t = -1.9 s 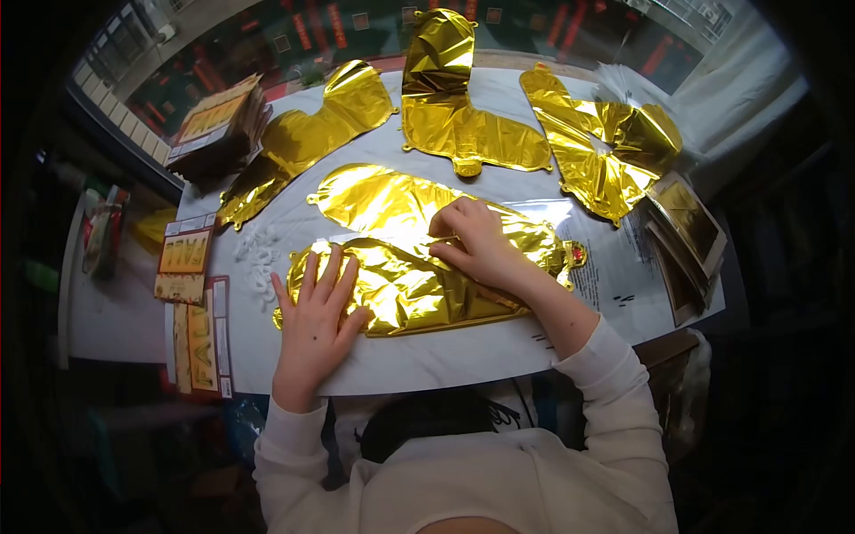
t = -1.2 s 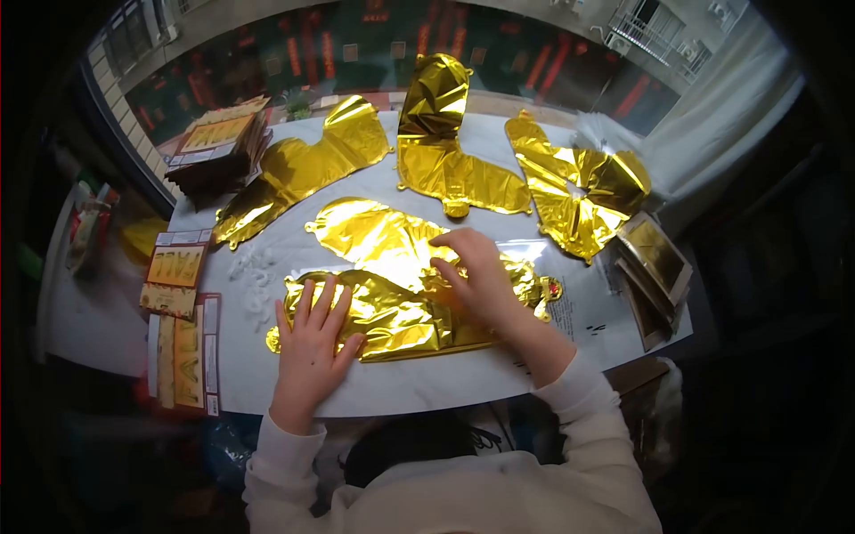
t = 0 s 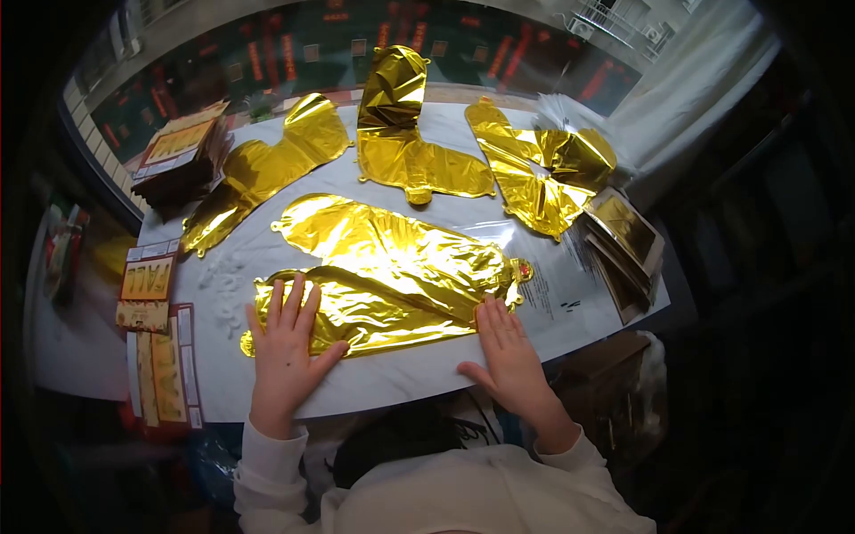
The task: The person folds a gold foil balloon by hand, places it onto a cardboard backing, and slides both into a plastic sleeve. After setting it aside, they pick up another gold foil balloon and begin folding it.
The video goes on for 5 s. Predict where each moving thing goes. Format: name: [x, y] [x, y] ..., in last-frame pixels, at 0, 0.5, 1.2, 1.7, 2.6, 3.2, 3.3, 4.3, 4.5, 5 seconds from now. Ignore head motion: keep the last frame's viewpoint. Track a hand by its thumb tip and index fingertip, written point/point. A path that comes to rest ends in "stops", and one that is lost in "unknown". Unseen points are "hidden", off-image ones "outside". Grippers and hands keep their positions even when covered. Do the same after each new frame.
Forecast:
gold foil letter balloon: [387, 279] [381, 277] [369, 279] [373, 279] [373, 271] [384, 276] [386, 276] stops
left hand: [339, 346]/[315, 289] [340, 345]/[313, 290] [308, 324]/[295, 284] [295, 316]/[283, 285] [290, 316]/[280, 286] [326, 324]/[319, 281] [345, 324]/[340, 275] [353, 332]/[339, 283] stops
right hand: [457, 367]/[482, 307] [425, 257]/[420, 249] [403, 254]/[417, 251] [410, 257]/[420, 252] [389, 329]/[368, 290] [449, 240]/[440, 232] [460, 240]/[455, 231] [458, 259]/[453, 244] [459, 258]/[455, 247] [430, 277]/[429, 258]

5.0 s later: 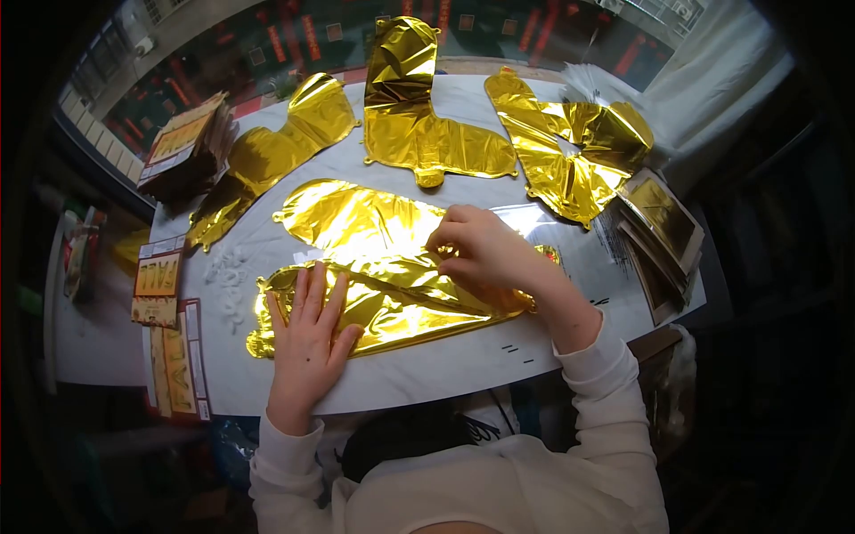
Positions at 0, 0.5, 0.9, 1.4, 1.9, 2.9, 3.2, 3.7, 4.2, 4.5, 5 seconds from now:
gold foil letter balloon: [395, 271] [397, 261] [399, 261] [401, 271] [382, 275] [373, 268] [368, 276] [374, 278] [375, 287] [370, 298] [366, 296]
left hand: [354, 326]/[342, 278] [357, 327]/[343, 278] [353, 328]/[342, 277] [355, 328]/[344, 278] [360, 332]/[342, 278] [358, 332]/[338, 278] [358, 331]/[338, 279] [359, 330]/[339, 278] [359, 331]/[338, 279] [359, 330]/[339, 282] [345, 324]/[316, 273]
right hand: [439, 269]/[438, 248] [391, 360]/[352, 320] [411, 386]/[376, 315] [367, 407]/[361, 316] [446, 394]/[469, 320] [380, 212]/[397, 197] [391, 257]/[390, 212] [383, 255]/[402, 218] [405, 258]/[398, 239] [398, 306]/[376, 287] [384, 357]/[359, 317]

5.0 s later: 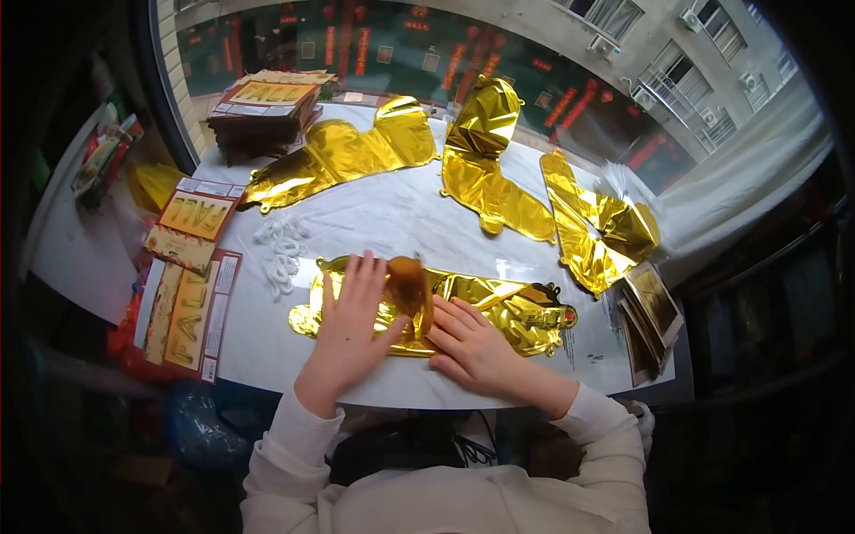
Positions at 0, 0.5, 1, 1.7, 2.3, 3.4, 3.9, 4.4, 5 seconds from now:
gold foil letter balloon: [430, 304] [449, 296] [451, 310] stops
left hand: [403, 324]/[389, 271] [424, 316]/[432, 269] [424, 326]/[428, 272] [425, 325]/[432, 271] [424, 324]/[432, 272] [405, 285]/[411, 239] [405, 307]/[407, 252] [380, 283]/[385, 241] [421, 348]/[425, 277]
right hand: [430, 362]/[418, 321] [431, 360]/[420, 323] [471, 324]/[469, 296] [529, 289]/[537, 284] [542, 286]/[540, 271] [490, 310]/[478, 270] [490, 308]/[482, 266] [487, 314]/[478, 272] [483, 318]/[476, 269]

